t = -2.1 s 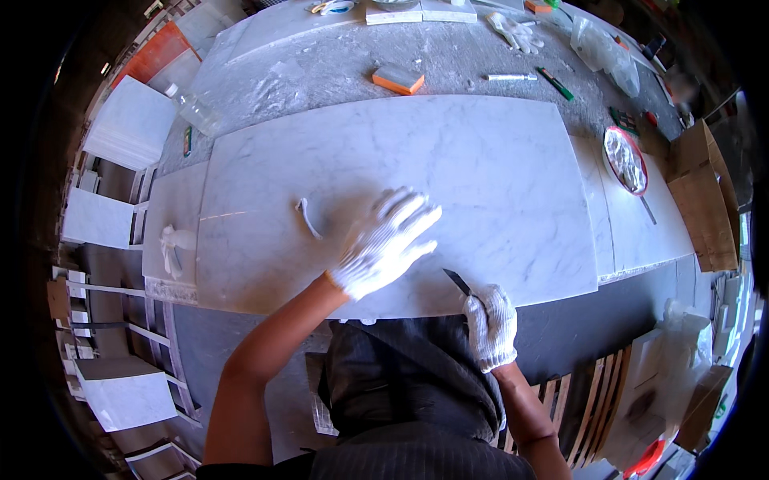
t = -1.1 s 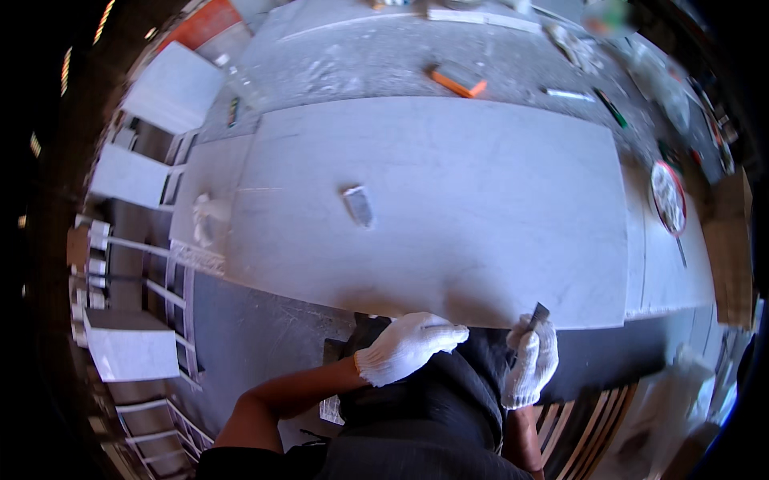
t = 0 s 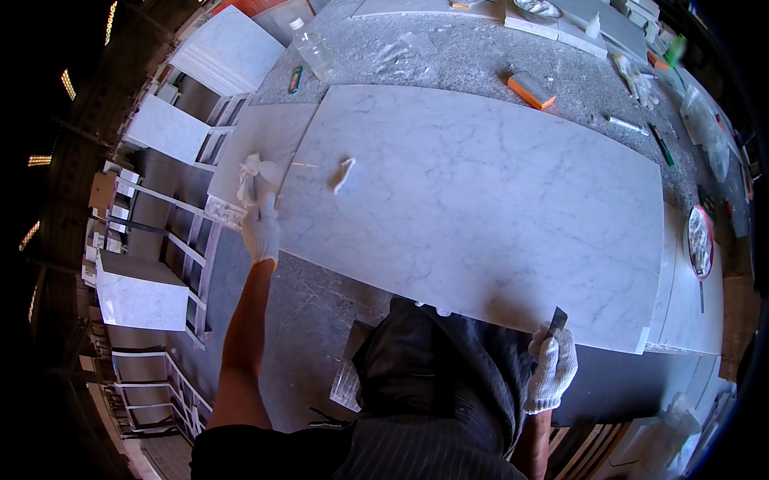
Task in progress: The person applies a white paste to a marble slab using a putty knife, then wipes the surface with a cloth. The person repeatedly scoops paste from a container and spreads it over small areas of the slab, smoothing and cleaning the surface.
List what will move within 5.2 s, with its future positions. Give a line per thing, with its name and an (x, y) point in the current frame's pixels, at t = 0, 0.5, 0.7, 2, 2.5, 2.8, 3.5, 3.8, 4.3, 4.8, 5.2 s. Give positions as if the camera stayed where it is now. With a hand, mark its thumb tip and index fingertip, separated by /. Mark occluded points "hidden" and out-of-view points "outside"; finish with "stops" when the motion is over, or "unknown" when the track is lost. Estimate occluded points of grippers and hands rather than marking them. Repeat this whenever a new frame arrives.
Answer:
flat metal putty blade: (558, 320) (554, 323) (554, 323) (595, 312) (659, 318) (692, 285) (704, 279) (700, 277) (697, 276) (703, 280) (670, 271)
small white squeeze bottle: (270, 172) (266, 188) (269, 172) (566, 193) (557, 255) (503, 215) (507, 223) (506, 223) (505, 224) (508, 221) (501, 198)
left hand: (275, 199)/(272, 207) (288, 179)/(262, 168) (280, 172)/(259, 157) (567, 216)/(570, 202) (553, 280)/(561, 273) (504, 231)/(509, 215) (505, 240)/(511, 227) (506, 241)/(511, 228) (505, 241)/(510, 228) (510, 241)/(514, 223) (513, 212)/(506, 194)
right hand: (553, 338)/(542, 329) (550, 340)/(539, 333) (548, 342)/(539, 338) (598, 342)/(607, 322) (658, 342)/(665, 329) (693, 306)/(696, 296) (709, 295)/(711, 290) (705, 291)/(705, 287) (701, 289)/(700, 285) (705, 293)/(705, 289) (679, 289)/(677, 279)

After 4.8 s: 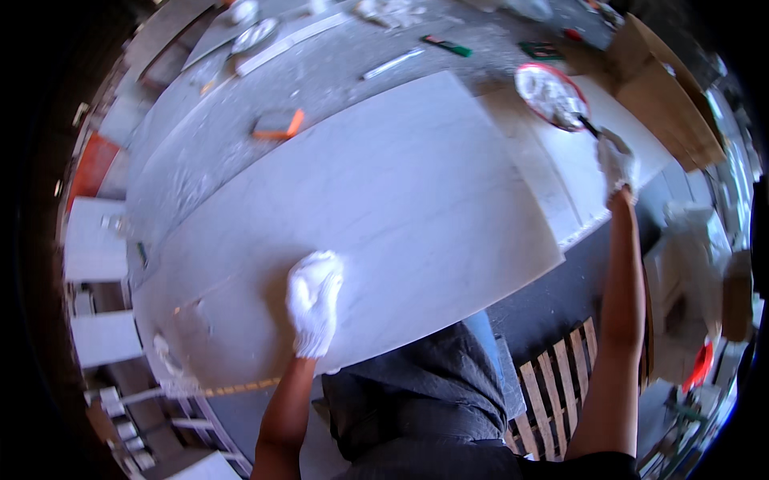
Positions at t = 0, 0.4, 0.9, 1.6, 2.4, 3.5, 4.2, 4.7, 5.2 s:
flat metal putty blade: (589, 126) (533, 158) (387, 218) (361, 209) (373, 247) (343, 208) (344, 208) (341, 197) (341, 215)
small white squeeze bottle: (318, 265) (295, 254) (268, 234) (272, 236) (272, 230) (273, 229) (275, 228) (274, 226) (269, 227)
left hand: (335, 277)/(324, 263) (313, 257)/(297, 246) (283, 235)/(273, 224) (288, 234)/(277, 226) (289, 231)/(281, 230) (292, 230)/(282, 227) (292, 228)/(282, 228) (291, 229)/(282, 228) (283, 230)/(271, 219)
right hand: (601, 135)/(598, 131) (556, 169)/(549, 157) (413, 219)/(408, 211) (387, 216)/(383, 203) (373, 281)/(366, 262) (361, 226)/(350, 205) (369, 229)/(354, 208) (372, 224)/(356, 201) (377, 231)/(355, 206)

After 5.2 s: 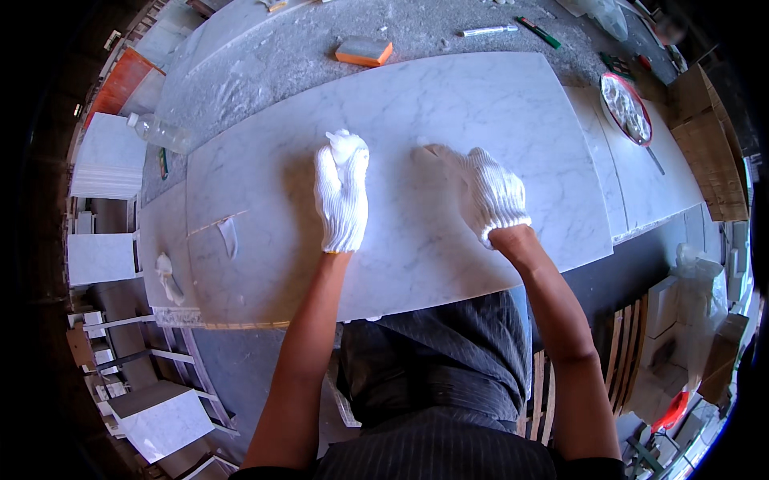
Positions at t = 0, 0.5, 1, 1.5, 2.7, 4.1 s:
flat metal putty blade: (425, 152) (434, 160) (434, 162) (453, 166) stops
small white squeeze bottle: (342, 146) (346, 147) (351, 145) (387, 139) (395, 142) (303, 76)
left hand: (360, 152)/(346, 139) (359, 153)/(344, 138) (358, 154)/(350, 138) (371, 147)/(375, 124) (371, 147)/(384, 125) (313, 81)/(301, 79)
right hand: (459, 178)/(442, 148) (460, 186)/(443, 161) (459, 184)/(448, 162) (473, 198)/(467, 173) stops

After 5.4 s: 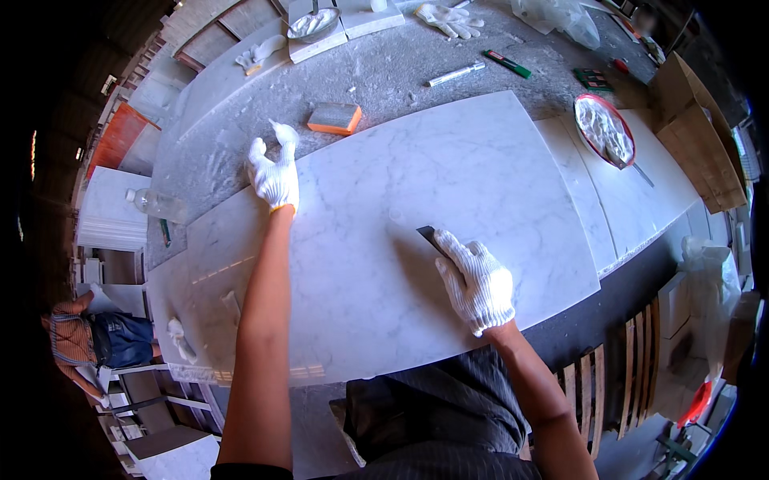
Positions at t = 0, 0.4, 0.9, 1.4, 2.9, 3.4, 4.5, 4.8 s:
flat metal putty blade: (428, 235) (437, 245) (458, 355) (458, 352) (435, 207) (400, 194) (380, 201) (381, 213)
left hand: (289, 140)/(262, 143) (313, 198)/(313, 217) (414, 246)/(392, 190) (418, 235)/(412, 195) (437, 302)/(444, 277) (352, 233)/(341, 215) unknown
right hand: (443, 262)/(442, 235) (450, 267)/(448, 237) (464, 368)/(455, 362) (467, 374)/(463, 358) (461, 230)/(454, 207) (427, 208)/(415, 191) (410, 215)/(393, 195) (410, 219)/(395, 204)

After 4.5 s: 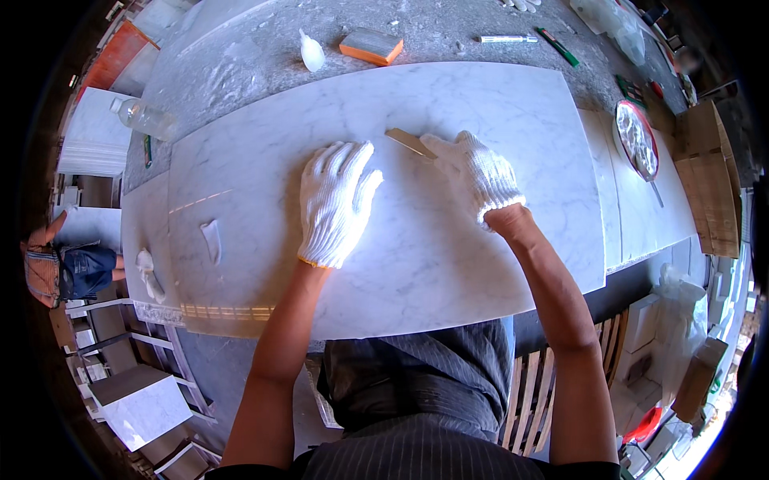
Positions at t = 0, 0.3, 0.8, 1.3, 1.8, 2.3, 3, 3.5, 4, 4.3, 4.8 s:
flat metal putty blade: (411, 143) (407, 157) (408, 142) (405, 155) (416, 138) (411, 157) (435, 189) (626, 352) (592, 315) (561, 318) (569, 318)
small folded white cloth: (211, 241) (211, 241) (211, 241) (211, 241) (211, 241) (211, 241) (211, 241) (211, 241) (211, 241) (227, 219) (421, 134)
right hand: (441, 165)/(427, 140) (440, 169)/(425, 150) (442, 150)/(428, 135) (442, 161)/(424, 145) (445, 149)/(434, 133) (443, 166)/(432, 147) (470, 203)/(458, 182) (632, 340)/(625, 353) (567, 332)/(560, 319) (560, 334)/(545, 318) (558, 335)/(538, 320)

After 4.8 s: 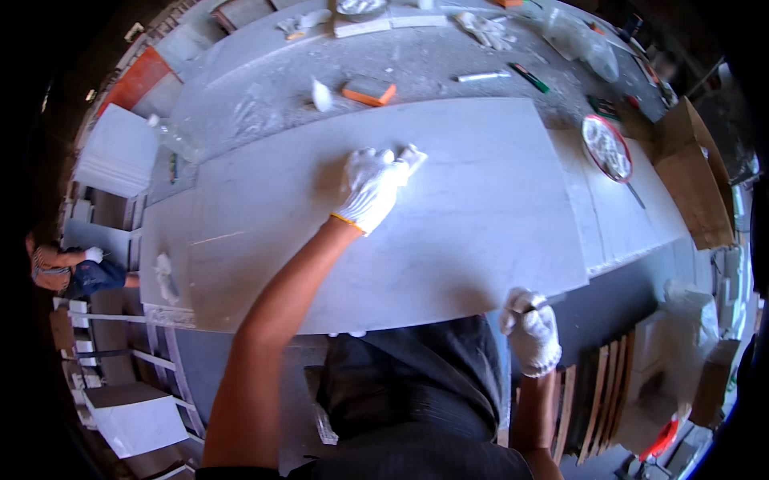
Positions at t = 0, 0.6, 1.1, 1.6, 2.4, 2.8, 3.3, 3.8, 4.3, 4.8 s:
flat metal putty blade: (547, 302) (534, 304) (571, 316) (636, 338) (609, 328) (611, 337) (582, 287) (555, 246) (530, 227) (523, 232)
small folded white cloth: (410, 160) (462, 243) (477, 318) (522, 367) (526, 249) (514, 221) (417, 161) (452, 183) (388, 98) (418, 128)
left hand: (401, 174)/(401, 176) (443, 246)/(445, 247) (472, 318)/(472, 320) (508, 354)/(512, 362) (511, 253)/(527, 245) (498, 225)/(509, 218) (409, 178)/(404, 182) (433, 201)/(438, 198) (378, 109)/(380, 108) (400, 136)/(400, 137)
right hand: (536, 318)/(518, 309) (527, 315)/(509, 311) (554, 331)/(538, 321) (618, 337)/(608, 341) (587, 342)/(572, 335) (589, 347)/(574, 342) (571, 309)/(555, 296) (557, 259)/(548, 258) (538, 246)/(537, 236) (534, 248)/(533, 238)

